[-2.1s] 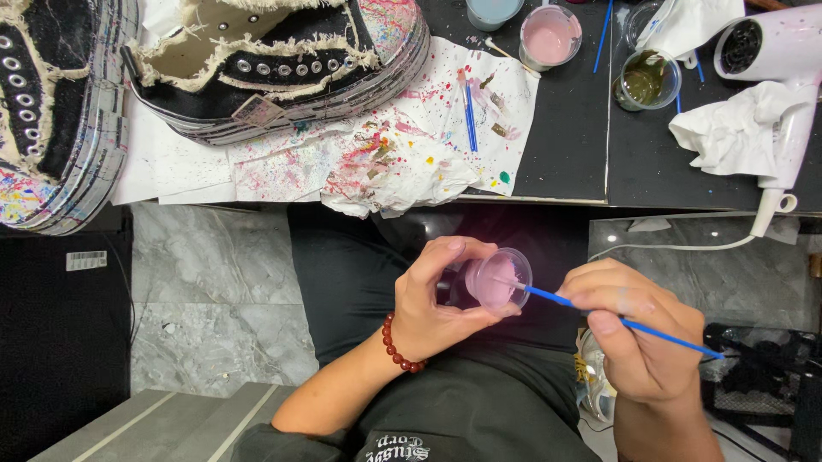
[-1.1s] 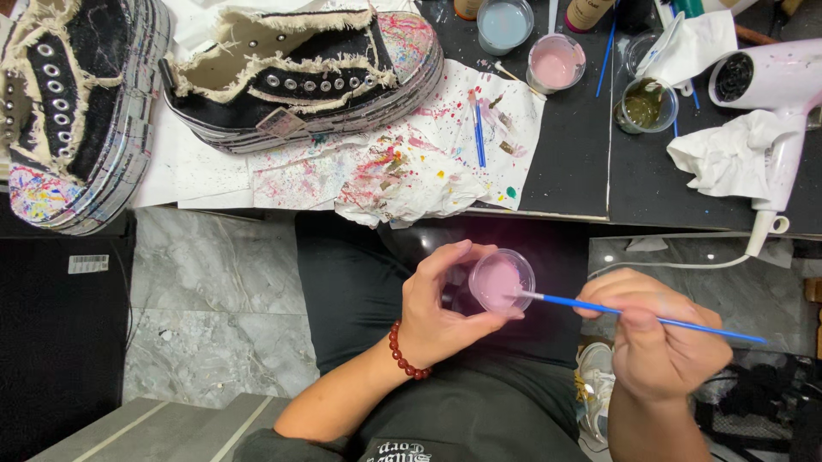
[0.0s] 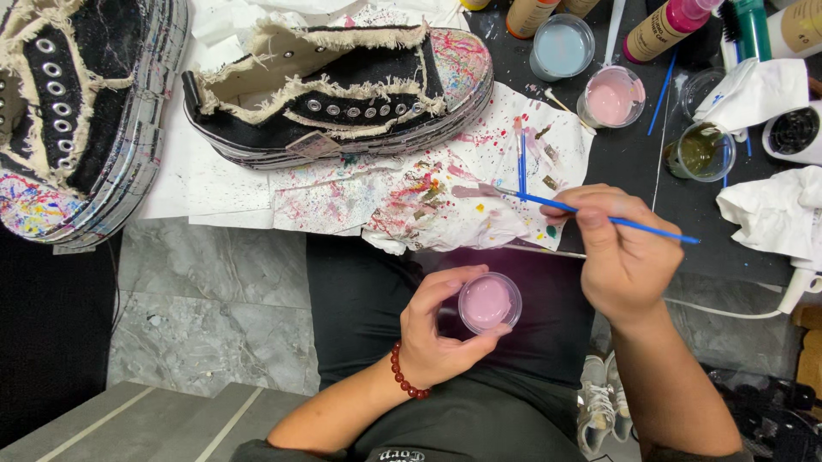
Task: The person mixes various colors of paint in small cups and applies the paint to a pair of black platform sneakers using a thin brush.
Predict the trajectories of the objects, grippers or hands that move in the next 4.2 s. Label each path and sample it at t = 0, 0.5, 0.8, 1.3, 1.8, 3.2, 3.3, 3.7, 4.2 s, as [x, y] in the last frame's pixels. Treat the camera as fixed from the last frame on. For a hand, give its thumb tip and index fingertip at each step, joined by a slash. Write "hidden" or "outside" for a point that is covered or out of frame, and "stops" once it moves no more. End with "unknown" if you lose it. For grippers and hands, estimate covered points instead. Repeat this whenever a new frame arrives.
clear cup of mauve-pink paint: [489, 303] [487, 290] [492, 289] [512, 295] [537, 300] [660, 211] [655, 211] [637, 210] [637, 210]
blue flat-tipped paintbrush: [591, 214] [590, 222] [617, 221] [624, 326] [648, 334] [805, 250] [794, 256] [764, 277] [677, 298]
black platform sneaker with pink-splattered toe: [338, 95] [338, 95] [338, 95] [338, 95] [338, 95] [338, 95] [338, 95] [338, 95] [342, 63]
left hand: [503, 328]/[459, 280] [501, 314]/[459, 268] [505, 315]/[463, 266] [521, 320]/[482, 270] [547, 327]/[511, 281] [649, 243]/[687, 154] [641, 247]/[678, 154] [311, 90]/[274, 63] outside
right hand: [591, 204]/[576, 203] [587, 218]/[573, 215] [627, 214]/[604, 212] [589, 314]/[598, 307] [621, 319]/[627, 315] outside/[812, 269] outside/[800, 271] [803, 309]/[760, 291] [732, 327]/[688, 306]

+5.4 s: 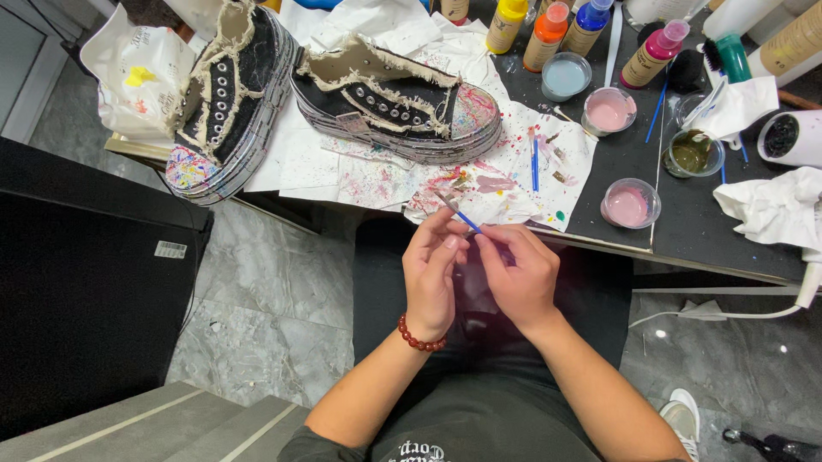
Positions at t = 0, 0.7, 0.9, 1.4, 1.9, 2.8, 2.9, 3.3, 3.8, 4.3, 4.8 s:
blue flat-tipped paintbrush: [473, 226] [470, 226] [466, 231] [473, 212] [499, 222] [500, 237] [503, 233] [507, 214] [535, 220] [543, 240] [543, 256]
left hand: [454, 240]/[453, 208] [444, 237]/[440, 205] [441, 241]/[438, 207] [449, 243]/[438, 216] [493, 246]/[484, 198] [501, 257]/[493, 212] [508, 259]/[500, 212] [515, 252]/[496, 201] [376, 149]/[361, 126] [378, 30]/[359, 42] [371, 28]/[377, 28]
right hand: [482, 237]/[488, 230] [478, 236]/[484, 233] [474, 239]/[479, 235] [482, 223]/[485, 220] [503, 233]/[510, 230] [507, 254]/[509, 248] [507, 253]/[508, 247] [510, 224]/[508, 222] [538, 237]/[530, 237] [550, 259]/[541, 256] [552, 275]/[541, 272]

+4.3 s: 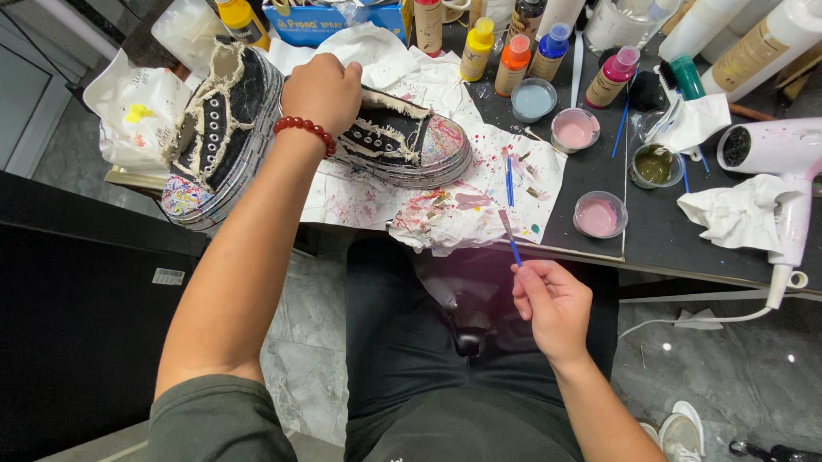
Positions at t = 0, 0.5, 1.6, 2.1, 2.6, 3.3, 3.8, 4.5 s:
blue flat-tipped paintbrush: [516, 254] [517, 270] [522, 273] [524, 276] [523, 277] [519, 278] [518, 279] [550, 278]
black platform sneaker with pink-splattered toe: [379, 136] [387, 139] [319, 91] [353, 118] [374, 131] [346, 108] [348, 74] [387, 116]
left hand: [354, 65]/[338, 77] [346, 65]/[352, 65] outside [352, 57]/[352, 40] [398, 82]/[396, 53] [342, 47]/[336, 13] [347, 38]/[349, 10] [399, 93]/[406, 59]
right hand: [523, 272]/[515, 269] [526, 287]/[516, 285] [534, 291]/[522, 289] [533, 293]/[522, 290] [533, 292]/[521, 288] [531, 294]/[519, 292] [529, 295]/[517, 293] [563, 295]/[553, 289]

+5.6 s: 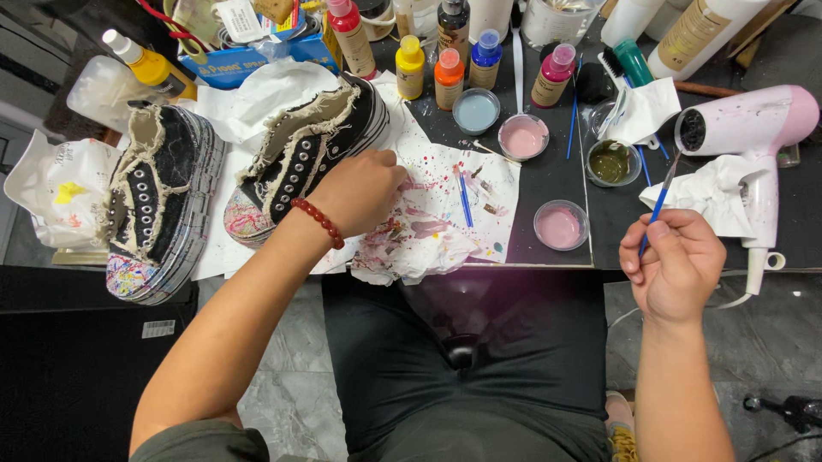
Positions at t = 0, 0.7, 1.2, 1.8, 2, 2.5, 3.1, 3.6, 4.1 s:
blue flat-tipped paintbrush: [656, 208] [649, 213] [459, 279] [432, 291] [423, 295] [426, 291] [414, 278] [418, 279] [426, 271]
crumpled paint-stained tissue: [411, 241] [414, 210] [412, 217] [390, 228] [392, 227] [395, 225] [388, 226] [401, 227] [401, 227]
left hand: [393, 193]/[394, 189] [377, 168]/[379, 158] [365, 249]/[365, 237] [324, 263]/[331, 253] [324, 261]/[329, 252] [330, 267]/[337, 253] [367, 275]/[355, 276] [366, 280]/[354, 280] [369, 281]/[358, 274]
right hand: [656, 224]/[648, 224] [651, 229]/[643, 231] [448, 290]/[449, 271] [436, 283]/[420, 264] [438, 286]/[417, 266] [441, 282]/[424, 261] [401, 277]/[409, 244] [414, 286]/[407, 235] [422, 281]/[420, 229]

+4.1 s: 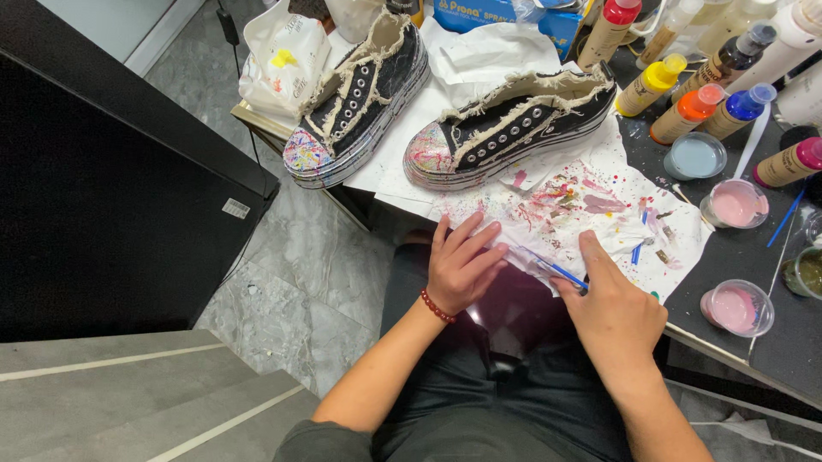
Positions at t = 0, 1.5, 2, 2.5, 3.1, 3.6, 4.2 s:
blue flat-tipped paintbrush: [568, 276] [523, 344] [569, 363] outside outside outside [787, 301]
red paint bottle: [608, 35] [608, 35] [608, 35] [608, 35] [608, 35] [609, 26] [682, 119]
left hand: [502, 258]/[502, 247] [533, 355]/[539, 349] [562, 367]/[564, 353] [525, 314]/[521, 331] [629, 9]/outside [620, 10]/outside [716, 100]/[723, 54]
right hand: [555, 283]/[586, 235] [528, 371]/[524, 361] [581, 383]/[573, 371] outside/[818, 348] outside outside [719, 323]/[787, 318]

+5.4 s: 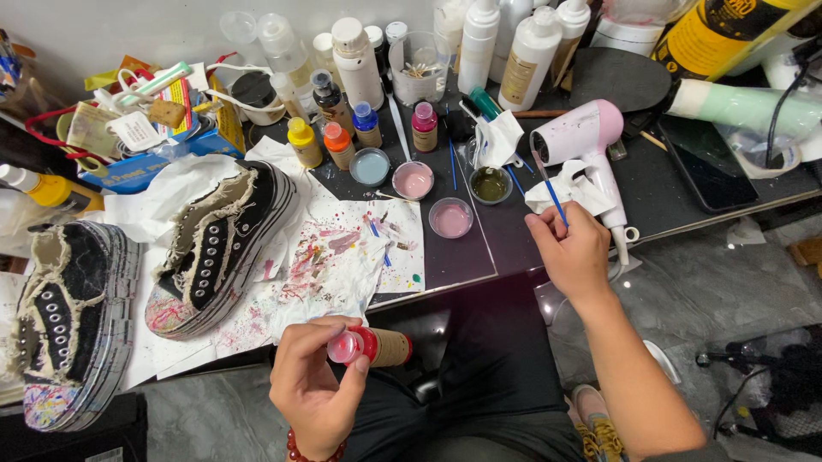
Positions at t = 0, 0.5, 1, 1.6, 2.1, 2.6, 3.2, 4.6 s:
clear cup of mauve-pink paint: [451, 218] [451, 218] [451, 218] [451, 218] [442, 214] [440, 163] [438, 155] [438, 155]
blue flat-tipped paintbrush: [556, 203] [578, 214] [580, 214] [563, 210] [441, 203] [429, 149] [449, 203] [400, 218]
red paint bottle: [372, 346] [386, 328] [459, 259] [384, 311] [357, 340] [354, 336] [315, 287] [294, 157]
left hand: [364, 354]/[340, 329] [384, 330]/[363, 302] [474, 267]/[468, 237] [385, 313]/[366, 288] [350, 345]/[325, 324] [342, 342]/[316, 321] [303, 284]/[268, 261] [303, 147]/[278, 113]
right hand: [532, 218]/[549, 226] [543, 226]/[549, 221] [541, 229]/[548, 217] [517, 233]/[534, 198] [437, 238]/[459, 213] [441, 191]/[457, 154] [467, 217]/[485, 219] [533, 260]/[552, 227]

